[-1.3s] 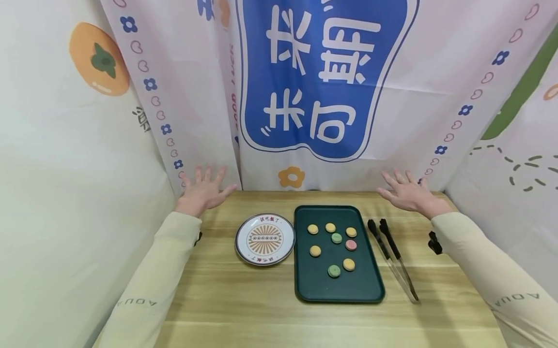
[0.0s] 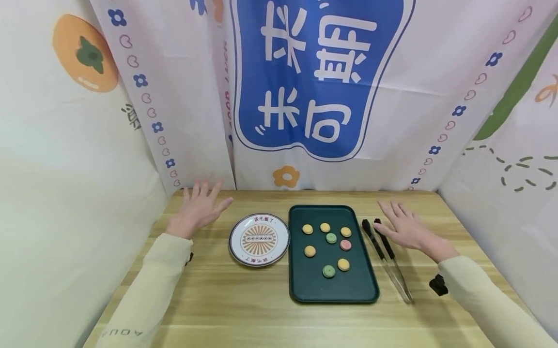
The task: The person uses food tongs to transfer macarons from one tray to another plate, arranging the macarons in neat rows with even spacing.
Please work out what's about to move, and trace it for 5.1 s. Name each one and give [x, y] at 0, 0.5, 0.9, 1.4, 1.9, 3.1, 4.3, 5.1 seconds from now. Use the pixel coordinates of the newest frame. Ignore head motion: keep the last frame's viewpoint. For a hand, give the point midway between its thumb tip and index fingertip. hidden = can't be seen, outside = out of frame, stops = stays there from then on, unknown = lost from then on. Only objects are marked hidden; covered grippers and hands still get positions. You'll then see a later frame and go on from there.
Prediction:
black-tipped metal tongs: [388, 260] [388, 260] [388, 260] [388, 260] [388, 260] [390, 256] [396, 249] [397, 243]
left hand: [219, 188] [221, 200] [224, 210] [225, 218] [228, 228] [232, 240] unknown
right hand: [370, 212] [372, 224] [371, 232] [371, 235] [369, 239] [376, 246] [382, 238] [381, 237]

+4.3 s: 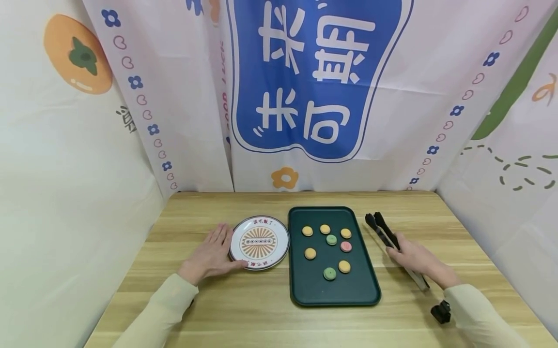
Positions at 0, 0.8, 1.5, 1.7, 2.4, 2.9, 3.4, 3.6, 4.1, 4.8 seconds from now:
black-tipped metal tongs: [397, 250] [398, 244] [400, 246] [398, 247] [395, 257] [393, 263] [389, 268] [388, 269] stops
right hand: [382, 239] [382, 238] [381, 240] [381, 246] [384, 260] [381, 266] [378, 271] [377, 272] stops

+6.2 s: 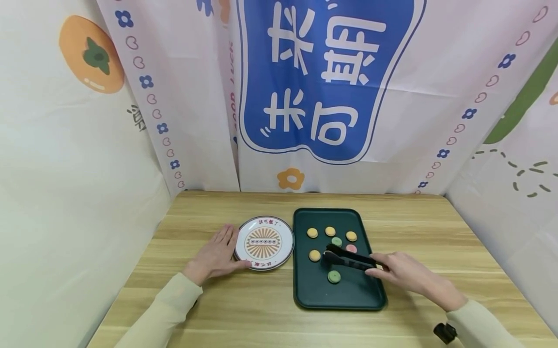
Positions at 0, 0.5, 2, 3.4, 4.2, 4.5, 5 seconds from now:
black-tipped metal tongs: [372, 265] [357, 258] [319, 242] [296, 231] [296, 233] [298, 234] [305, 233]
yellow macaron: [330, 254] [314, 248] [279, 231] [259, 223] [259, 230] stops
right hand: [360, 268] [342, 258] [305, 246] [281, 231] [280, 232] [283, 234] [291, 232]

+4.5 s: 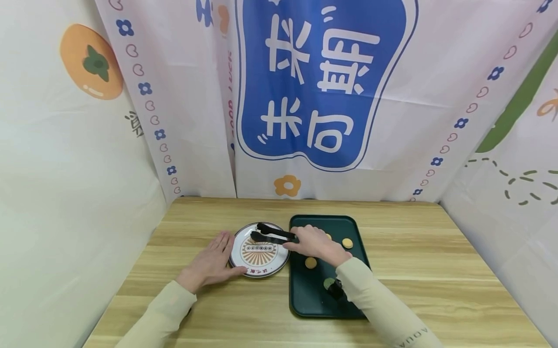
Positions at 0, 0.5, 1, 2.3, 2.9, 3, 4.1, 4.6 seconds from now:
black-tipped metal tongs: [294, 240] [301, 238] [312, 239] [350, 249] [354, 259] [354, 259] [351, 269] [350, 271]
right hand: [279, 240] [287, 238] [298, 241] [336, 252] [340, 260] [340, 260] [336, 266] [334, 266]

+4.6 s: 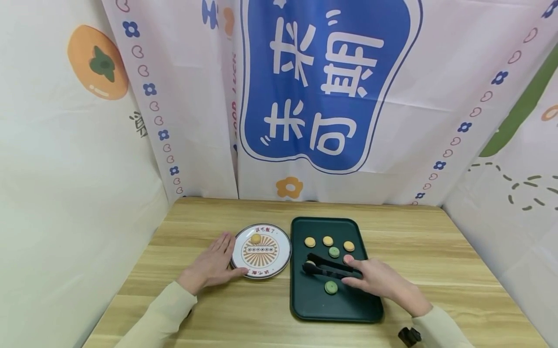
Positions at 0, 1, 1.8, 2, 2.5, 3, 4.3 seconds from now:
black-tipped metal tongs: [351, 274] [346, 266] [331, 248] [327, 247] [320, 244] [310, 241] [306, 239]
yellow macaron: [311, 265] [306, 256] [294, 239] [291, 237] [284, 235] [274, 235] [267, 237]
right hand: [335, 269] [331, 264] [317, 248] [313, 246] [305, 243] [296, 241] [292, 240]

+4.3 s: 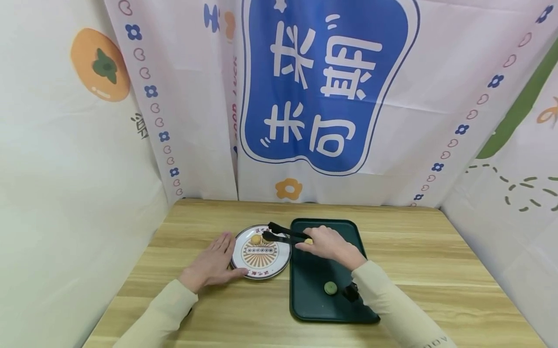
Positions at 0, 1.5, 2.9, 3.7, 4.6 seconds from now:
black-tipped metal tongs: [306, 240] [338, 252] [374, 255] [382, 258] [377, 255]
right hand: [292, 241] [323, 255] [360, 256] [369, 262] [365, 262]

